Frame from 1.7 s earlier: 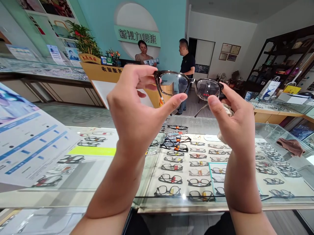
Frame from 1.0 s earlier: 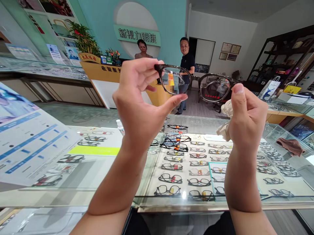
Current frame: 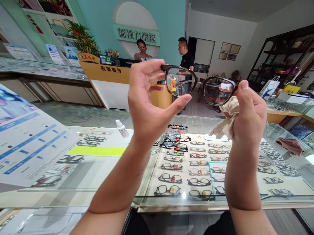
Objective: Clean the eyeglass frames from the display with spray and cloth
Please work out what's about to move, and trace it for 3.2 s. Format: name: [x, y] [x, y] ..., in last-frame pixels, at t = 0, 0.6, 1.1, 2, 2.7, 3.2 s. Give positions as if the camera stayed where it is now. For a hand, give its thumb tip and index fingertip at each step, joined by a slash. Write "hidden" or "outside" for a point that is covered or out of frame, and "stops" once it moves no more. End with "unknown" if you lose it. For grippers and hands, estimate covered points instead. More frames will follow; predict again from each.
dark-framed eyeglasses: [200, 85] [197, 88] [196, 85] [193, 100] [206, 89] [190, 88]
beige cleaning cloth: [225, 119] [223, 119] [221, 119] [210, 112] [219, 107] [209, 109]
left hand: [194, 101]/[165, 62] [195, 100]/[170, 68] [194, 97]/[168, 63] [189, 85]/[198, 98] [199, 95]/[191, 100] [195, 97]/[187, 105]
right hand: [243, 79]/[225, 97] [233, 82]/[217, 91] [232, 81]/[210, 91] [191, 112]/[189, 91] [201, 98]/[203, 93] [194, 102]/[197, 104]

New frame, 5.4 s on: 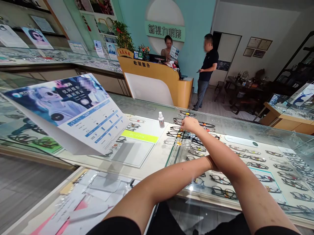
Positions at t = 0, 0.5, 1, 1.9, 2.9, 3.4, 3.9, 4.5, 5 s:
round tortoiseshell eyeglasses: hidden hidden [209, 115] [210, 129] [220, 126] [224, 129] [221, 130] [229, 125] [248, 121]
beige cleaning cloth: hidden hidden hidden hidden [227, 148] [230, 149] [229, 149] [230, 147] [242, 142]
right hand: [182, 127]/[182, 126] [185, 123]/[184, 123] [210, 117]/[210, 119] [218, 130]/[214, 129] [223, 130]/[221, 132] [228, 129]/[226, 132] [224, 130]/[221, 131] [233, 124]/[228, 125] [250, 119]/[246, 121]

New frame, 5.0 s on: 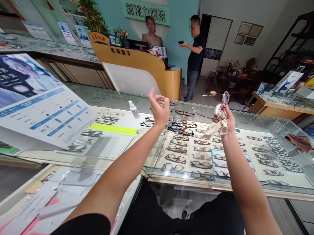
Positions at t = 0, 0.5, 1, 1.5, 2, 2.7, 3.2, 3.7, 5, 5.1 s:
round tortoiseshell eyeglasses: [222, 106] [229, 105] [224, 107] [213, 108] [211, 110] [194, 116] [202, 114] [208, 112] stops
beige cleaning cloth: [216, 127] [221, 127] [219, 127] [213, 129] [212, 130] [205, 135] [204, 135] [207, 132] [209, 132] [209, 133]
small white spray bottle: [134, 110] [133, 107] [136, 103] [178, 107] [190, 117] [187, 118] [189, 119] [147, 98] [140, 110] [140, 110]
left hand: [167, 100]/[159, 92] [139, 101]/[125, 99] [141, 101]/[136, 98] [179, 101]/[177, 103] [194, 119]/[191, 111] [190, 111]/[187, 119] [193, 117]/[190, 122] [153, 101]/[149, 99] [152, 99]/[144, 90] [165, 102]/[163, 97]
right hand: [224, 103]/[221, 106] [233, 102]/[229, 106] [228, 104]/[224, 107] [214, 108]/[213, 112] [211, 109]/[210, 113] [192, 121]/[195, 124] [199, 113]/[201, 117] [208, 109]/[206, 112] stops

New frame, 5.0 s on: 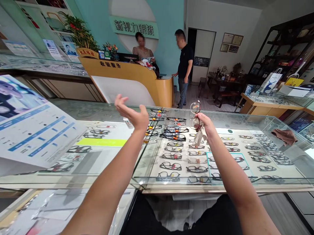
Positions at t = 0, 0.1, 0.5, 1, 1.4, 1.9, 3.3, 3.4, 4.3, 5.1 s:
round tortoiseshell eyeglasses: [196, 115] [195, 116] [192, 119] [189, 122] [189, 121] [194, 117] [201, 113] [200, 114] [195, 116] [188, 119]
beige cleaning cloth: [200, 135] [200, 136] [196, 137] [194, 135] [191, 133] [190, 127] [178, 127] [179, 127] [186, 134] [184, 139]
left hand: [141, 108]/[133, 101] [155, 110]/[153, 106] [186, 124]/[186, 123] [187, 124]/[185, 124] [182, 119]/[180, 123] [183, 119]/[184, 123] [177, 118]/[176, 119] [180, 122]/[179, 121] [188, 128]/[191, 128] [193, 133]/[189, 129]
right hand: [197, 113]/[196, 117] [196, 113]/[196, 117] [193, 118]/[192, 121] [191, 120]/[190, 124] [191, 120]/[190, 123] [196, 115]/[195, 118] [204, 110]/[203, 114] [202, 111]/[201, 114] [192, 116]/[194, 119] [187, 119]/[188, 123]

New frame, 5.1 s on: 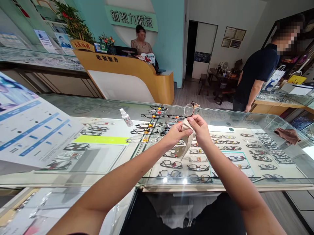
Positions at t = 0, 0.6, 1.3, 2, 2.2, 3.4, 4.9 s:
round tortoiseshell eyeglasses: [190, 117] [191, 116] [189, 117] [188, 123] [185, 125] [194, 91] [204, 92]
beige cleaning cloth: [185, 138] [188, 133] [184, 131] [182, 129] [178, 128] [183, 95] [160, 102]
left hand: [196, 132]/[191, 128] [190, 125]/[190, 127] [182, 116]/[186, 123] [188, 122]/[185, 117] [184, 116]/[181, 119] [195, 87]/[189, 80] [173, 72]/[163, 87]
right hand: [189, 118]/[190, 121] [191, 117]/[192, 120] [190, 118]/[190, 121] [187, 123]/[189, 127] [184, 125]/[185, 129] [192, 86]/[192, 99] [206, 81]/[206, 97]

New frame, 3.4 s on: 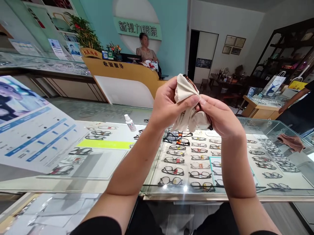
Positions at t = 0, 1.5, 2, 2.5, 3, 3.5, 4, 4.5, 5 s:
round tortoiseshell eyeglasses: [199, 101] [208, 102] [210, 108] [195, 79] [196, 78] [198, 76] [197, 76] stops
beige cleaning cloth: [188, 104] [165, 111] [176, 110] [164, 107] [167, 112] [168, 110] stops
left hand: [200, 98]/[193, 89] [179, 83]/[168, 97] [205, 118]/[193, 85] [189, 90]/[167, 66] [188, 88]/[168, 66] [185, 87]/[172, 72] [188, 87]/[173, 73] stops
right hand: [197, 97]/[196, 108] [210, 92]/[210, 106] [212, 95]/[213, 111] [214, 101]/[223, 81] [215, 93]/[225, 74] [219, 93]/[231, 64] [219, 93]/[232, 67] [217, 93]/[225, 73] [216, 95]/[221, 76]

